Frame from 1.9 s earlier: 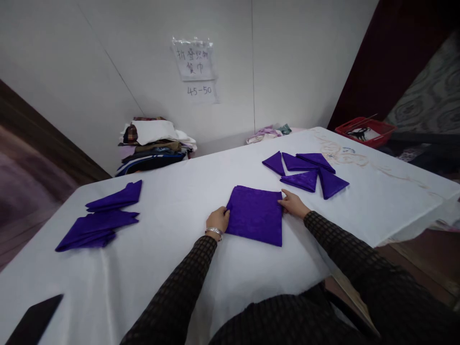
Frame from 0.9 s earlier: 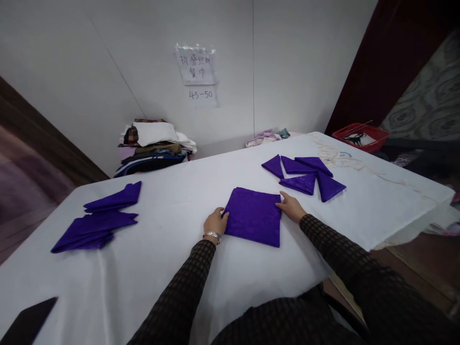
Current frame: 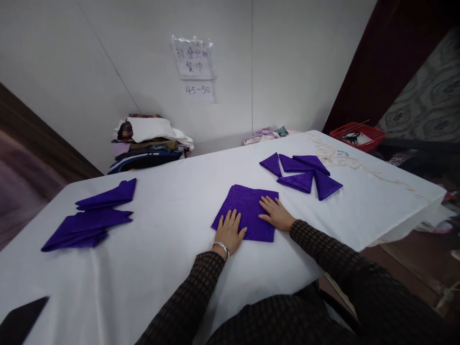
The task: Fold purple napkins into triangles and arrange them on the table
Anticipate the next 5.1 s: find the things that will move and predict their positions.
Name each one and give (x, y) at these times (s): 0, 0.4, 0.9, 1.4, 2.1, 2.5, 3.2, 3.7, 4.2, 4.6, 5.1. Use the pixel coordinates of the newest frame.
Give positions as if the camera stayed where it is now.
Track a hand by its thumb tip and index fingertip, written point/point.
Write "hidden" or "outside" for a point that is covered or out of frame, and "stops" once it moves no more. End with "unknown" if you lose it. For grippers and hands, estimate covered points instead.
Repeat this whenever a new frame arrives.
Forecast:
purple napkin: (247, 212) (247, 213) (248, 213) (227, 228) (233, 228) stops
left hand: (244, 228)/(241, 214) (245, 227)/(240, 214) (240, 236)/(246, 234) (193, 237)/(202, 230) (223, 209)/(225, 207) (233, 197)/(232, 196) (232, 197)/(233, 195) (235, 198)/(234, 193) (257, 256)/(254, 243) (256, 233)/(256, 234) (259, 242)/(259, 244)
right hand: (259, 217)/(257, 202) (264, 213)/(262, 200) (277, 225)/(263, 218) (247, 252)/(233, 242) (253, 202)/(250, 192) (254, 202)/(250, 193) (249, 197)/(249, 187) (247, 195)/(246, 192) (267, 219)/(263, 216) (271, 239)/(265, 238) (274, 237)/(266, 229)

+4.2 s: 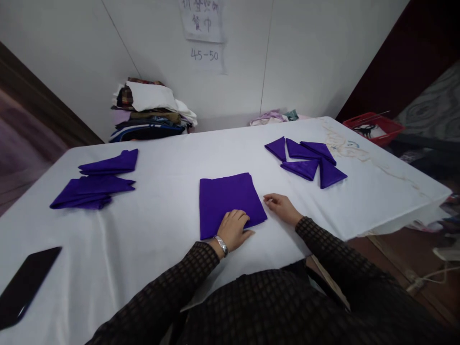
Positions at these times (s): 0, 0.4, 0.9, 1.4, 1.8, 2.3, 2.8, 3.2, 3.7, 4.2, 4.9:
left hand: (253, 233)/(251, 221) (254, 213)/(254, 213) (256, 221)/(256, 222) (241, 223)/(247, 217) (216, 228)/(223, 219) (211, 237)/(211, 228) (226, 196)/(216, 185) (219, 190)/(209, 182) (232, 223)/(226, 206) (230, 222)/(226, 205) (220, 192)/(211, 182)
right hand: (266, 201)/(263, 198) (268, 219)/(262, 217) (271, 218)/(264, 210) (270, 222)/(260, 212) (263, 227)/(256, 221) (261, 234)/(255, 219) (262, 236)/(254, 221) (262, 237)/(254, 220) (260, 237)/(253, 217) (227, 229)/(226, 206) unknown

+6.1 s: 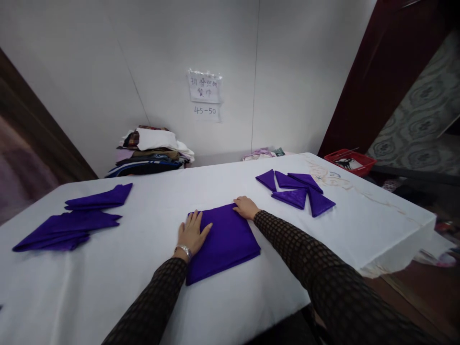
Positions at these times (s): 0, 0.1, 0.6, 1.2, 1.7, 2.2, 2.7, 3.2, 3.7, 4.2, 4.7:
purple napkin: (221, 241) (222, 241) (219, 235) (231, 248) (235, 257) (233, 249) (225, 246) (224, 245) (222, 244) (219, 245) (217, 247)
left hand: (210, 225)/(203, 214) (215, 232)/(209, 219) (227, 257)/(232, 255) (237, 293)/(244, 270) (246, 295)/(250, 285) (241, 277)/(242, 283) (236, 267)/(230, 256) (225, 261)/(220, 270) (213, 262)/(200, 244) (209, 269)/(198, 252) (194, 299)/(188, 276)
right hand: (233, 209)/(234, 205) (234, 208)/(234, 205) (237, 208)/(237, 204) (267, 263)/(265, 235) (271, 283)/(265, 273) (284, 277)/(269, 252) (245, 239)/(242, 236) (237, 235)/(243, 236) (225, 230)/(229, 232) (222, 230)/(225, 229) (221, 229)/(225, 228)

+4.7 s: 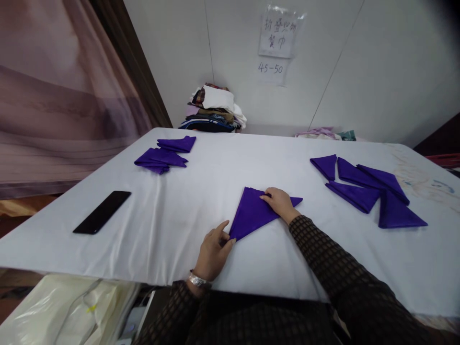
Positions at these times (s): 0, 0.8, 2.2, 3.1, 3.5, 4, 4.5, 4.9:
purple napkin: (255, 210) (255, 209) (261, 199) (269, 196) stops
left hand: (231, 239)/(229, 221) (232, 240)/(229, 234) (250, 209)/(249, 205) (266, 201)/(262, 188) stops
right hand: (261, 196)/(264, 197) (262, 194)/(266, 195) (268, 188)/(271, 187) (296, 198)/(292, 187) (299, 192)/(299, 193) (302, 191)/(299, 190) (301, 193)/(301, 194) (303, 189)/(301, 192)

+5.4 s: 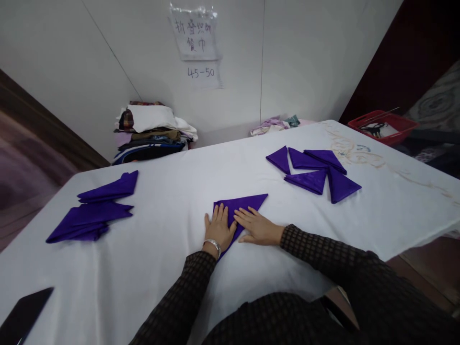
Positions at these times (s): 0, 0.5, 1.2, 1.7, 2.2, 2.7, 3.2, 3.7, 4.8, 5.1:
purple napkin: (236, 212) (237, 212) (231, 222) (235, 228) (237, 235) (236, 232) (239, 223) (238, 225) (241, 232) (239, 235)
right hand: (239, 245)/(232, 218) (258, 205)/(254, 190) (242, 228)/(235, 210) (247, 261)/(229, 254) (257, 287)/(237, 277) (245, 270)/(239, 271) (247, 213)/(247, 215) (240, 218)/(241, 212) (253, 233)/(253, 229) (253, 246)/(249, 245)

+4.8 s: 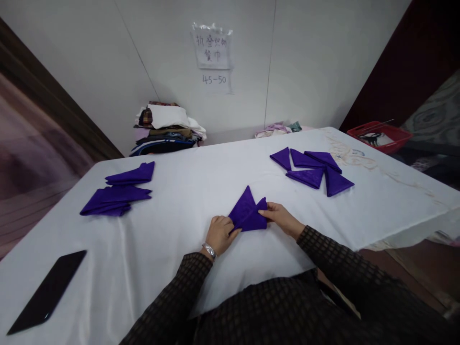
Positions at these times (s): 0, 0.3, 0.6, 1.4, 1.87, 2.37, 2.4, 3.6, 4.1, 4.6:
purple napkin: (248, 213) (246, 214) (247, 214) (245, 201) (245, 203) (244, 206) (244, 208) (238, 208) stops
left hand: (241, 230)/(234, 233) (241, 235)/(239, 229) (234, 230)/(240, 226) (231, 212)/(228, 203) (229, 210)/(228, 208) (230, 220)/(231, 219) (228, 218)/(231, 218) (243, 251)/(236, 247) stops
right hand: (259, 212)/(258, 211) (259, 220)/(255, 220) (262, 230)/(253, 230) (251, 189)/(249, 185) (252, 190)/(253, 184) (258, 218)/(254, 210) (257, 221)/(253, 215) (241, 226)/(233, 227) (238, 225)/(228, 228) (237, 224)/(230, 230)

